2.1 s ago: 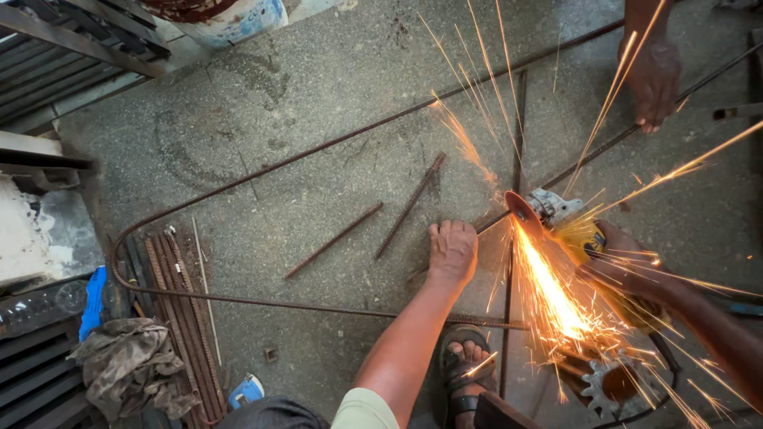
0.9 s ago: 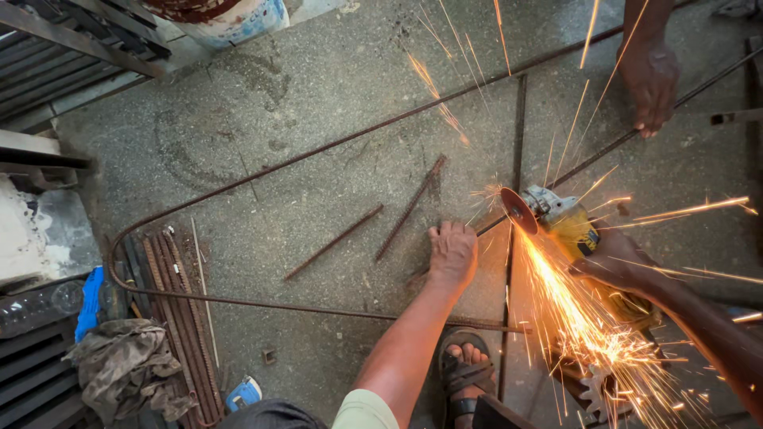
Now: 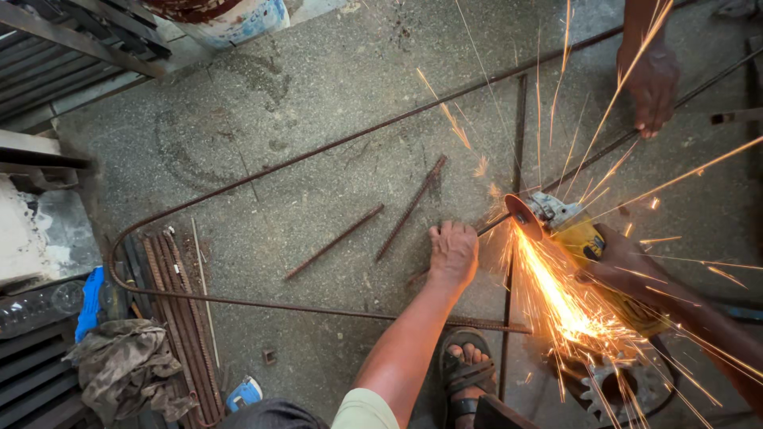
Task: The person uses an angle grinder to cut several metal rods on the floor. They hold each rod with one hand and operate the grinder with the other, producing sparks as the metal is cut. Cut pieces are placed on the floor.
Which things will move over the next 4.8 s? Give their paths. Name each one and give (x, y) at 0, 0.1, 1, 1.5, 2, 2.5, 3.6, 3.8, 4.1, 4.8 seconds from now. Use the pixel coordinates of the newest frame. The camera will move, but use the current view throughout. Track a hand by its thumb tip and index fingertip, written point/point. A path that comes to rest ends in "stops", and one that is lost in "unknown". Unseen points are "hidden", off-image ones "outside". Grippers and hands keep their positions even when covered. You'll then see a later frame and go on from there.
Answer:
yellow angle grinder: (584, 247) (580, 243) (596, 254) (622, 293) (604, 325) (608, 340) (595, 357) (603, 384) (653, 410) outside
short rusty rod piece: (454, 249) (454, 249) (449, 248) (431, 227) (425, 201) (432, 238) (342, 209) (391, 225) (457, 294) (496, 289)
short rusty rod piece: (411, 209) (411, 209) (411, 209) (411, 209) (432, 193) (432, 241) (373, 239) stops
left hand: (468, 243)/(468, 234) (468, 242)/(468, 236) (458, 247)/(462, 234) (432, 238)/(432, 231) (425, 209)/(426, 203) (429, 238)/(425, 232) (327, 217)/(328, 209) (366, 240)/(368, 231) (432, 298)/(437, 287) (472, 296)/(472, 285)
right hand: (579, 274)/(581, 238) (574, 274)/(579, 238) (581, 276)/(595, 236) (613, 317)/(618, 298) (591, 348)/(600, 326) (591, 366)/(598, 343) (575, 395)/(580, 374) (589, 410)/(600, 385) outside/(642, 407) outside

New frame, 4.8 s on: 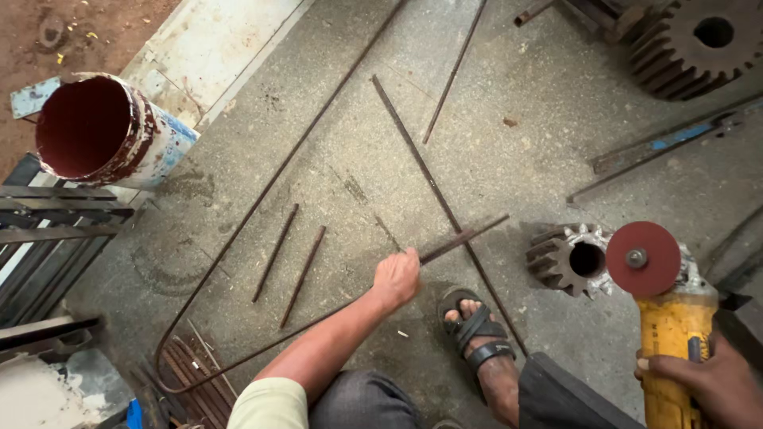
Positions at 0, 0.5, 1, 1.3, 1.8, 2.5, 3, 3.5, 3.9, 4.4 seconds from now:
yellow angle grinder: (674, 328) (648, 314) (609, 307) (595, 312) (584, 308) (514, 294) (456, 278) stops
short rusty rod piece: (427, 256) (423, 212) (441, 197) (446, 194) (448, 194) (444, 195) stops
long bent metal rod: (218, 261) (218, 261) (215, 238) (212, 239) (216, 237) (215, 244) (205, 247) stops
left hand: (409, 271)/(407, 263) (403, 226)/(402, 225) (428, 212)/(425, 202) (434, 206)/(432, 196) (437, 206)/(435, 197) (427, 211)/(429, 198) (423, 211)/(423, 200) (427, 210)/(428, 197) stops
right hand: (646, 361)/(669, 340) (624, 342)/(638, 324) (595, 341)/(619, 308) (583, 341)/(601, 310) (569, 335)/(586, 305) (511, 320)/(525, 269) (454, 301)/(465, 260) (452, 296)/(465, 255) (453, 300)/(466, 258) (454, 304)/(468, 259)

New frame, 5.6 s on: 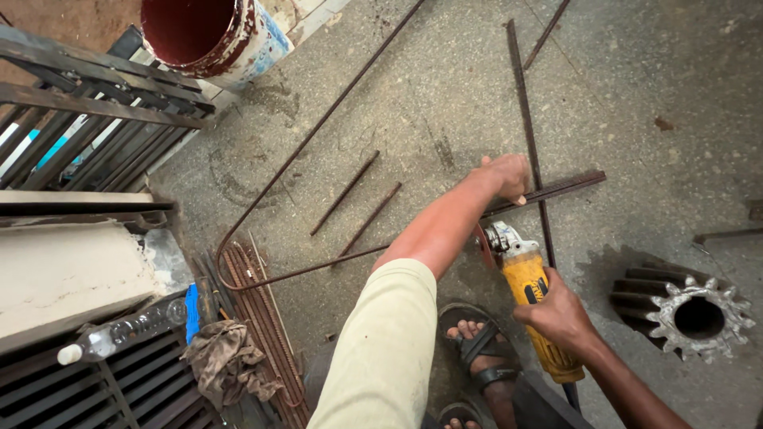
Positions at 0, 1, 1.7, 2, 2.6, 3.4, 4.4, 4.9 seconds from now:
yellow angle grinder: (528, 286) (527, 287) (531, 286) (533, 293) (544, 284) (543, 290) (528, 282) (532, 280)
short rusty rod piece: (542, 192) (546, 192) (549, 192) (545, 186) (386, 255) (342, 271) (356, 256) (355, 256)
left hand: (521, 204)/(523, 191) (523, 204)/(524, 192) (525, 194)/(525, 192) (518, 189)/(522, 183) (379, 265)/(377, 262) (332, 287)/(330, 282) (350, 262)/(345, 262) (350, 262)/(345, 262)
right hand: (521, 311)/(540, 272) (517, 312)/(539, 276) (519, 312)/(544, 274) (521, 319)/(544, 282) (530, 309)/(554, 275) (531, 329)/(555, 296) (512, 310)/(534, 280) (517, 310)/(541, 273)

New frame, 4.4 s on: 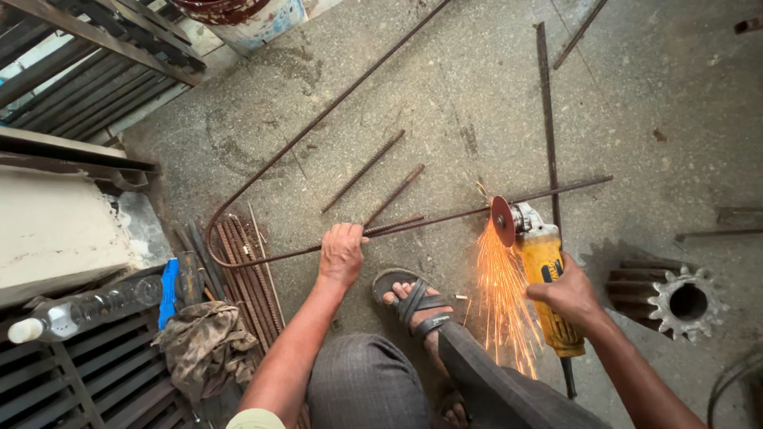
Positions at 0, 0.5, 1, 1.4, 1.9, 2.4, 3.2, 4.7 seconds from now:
yellow angle grinder: (544, 265) (544, 263) (539, 250) (542, 253) (541, 251) (540, 253) (647, 290) (552, 275)
left hand: (365, 237)/(360, 237) (366, 238)/(361, 237) (368, 240)/(362, 240) (382, 237)/(373, 239) stops
right hand: (530, 290)/(547, 263) (530, 291)/(550, 258) (525, 275)/(548, 246) (528, 277)/(548, 243) (526, 276)/(548, 246) (526, 278)/(546, 250) (623, 307)/(616, 288) (537, 295)/(560, 269)

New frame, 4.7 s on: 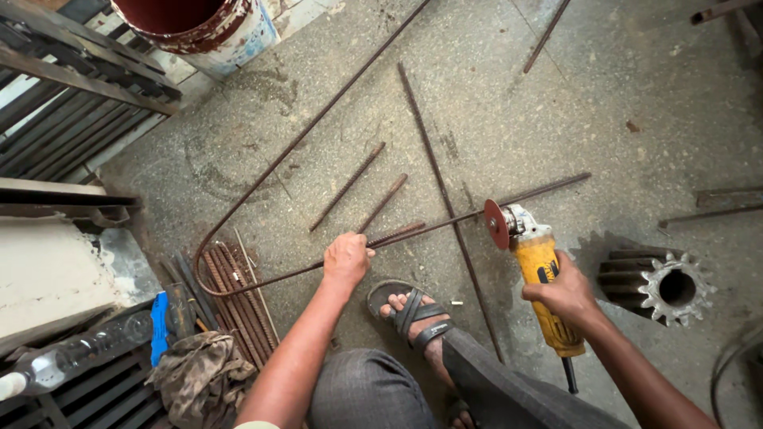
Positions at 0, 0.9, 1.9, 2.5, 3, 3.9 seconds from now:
yellow angle grinder: (540, 268) (531, 259) (541, 262) (526, 259) (528, 256) (526, 252)
short rusty rod piece: (372, 244) (371, 246) (322, 254) stops
left hand: (372, 249)/(361, 249) (372, 256)/(364, 253) (324, 256)/(315, 261) (326, 259)/(316, 263) stops
right hand: (527, 290)/(547, 262) (519, 281)/(541, 247) (527, 287)/(548, 258) (518, 287)/(544, 248) (517, 284)/(540, 250) (513, 280)/(529, 255)

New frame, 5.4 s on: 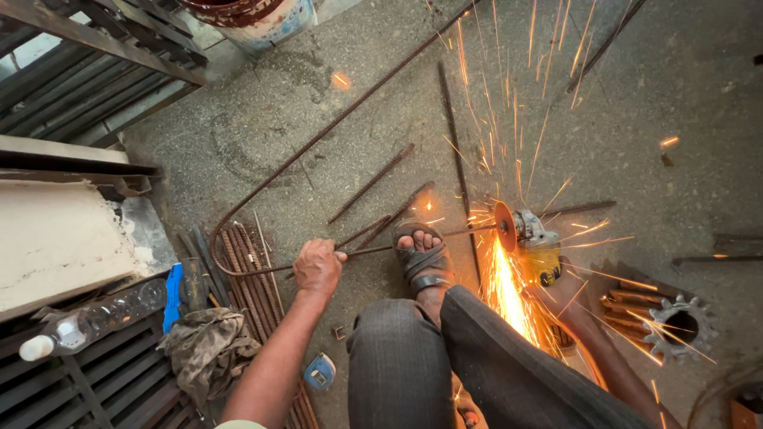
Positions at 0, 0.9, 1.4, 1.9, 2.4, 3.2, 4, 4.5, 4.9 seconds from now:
yellow angle grinder: (541, 265) (541, 268) (539, 261) (541, 264) (540, 267) (565, 239) (571, 300) (578, 300) (580, 307)
short rusty rod piece: (340, 245) (338, 245) (338, 246) (339, 246) (338, 244) (337, 240) (355, 246) (370, 240) (371, 238)
long bent metal rod: (297, 155) (296, 154) (297, 156) (296, 155) (295, 153) (289, 150) (302, 154) (325, 128) (305, 146)
left hand: (342, 249)/(333, 249) (341, 250)/(332, 253) (340, 250)/(332, 252) (342, 250)/(332, 252) (341, 249)/(332, 248) (336, 244)/(329, 249) (354, 243)/(348, 235) (359, 246)/(362, 240) (360, 244)/(361, 240)
right hand: (523, 292)/(548, 257) (527, 299)/(559, 265) (526, 288)/(553, 255) (527, 293)/(559, 257) (524, 292)/(550, 263) (543, 260)/(560, 243) (547, 305)/(563, 291) (555, 316)/(573, 302) (556, 321)/(576, 309)

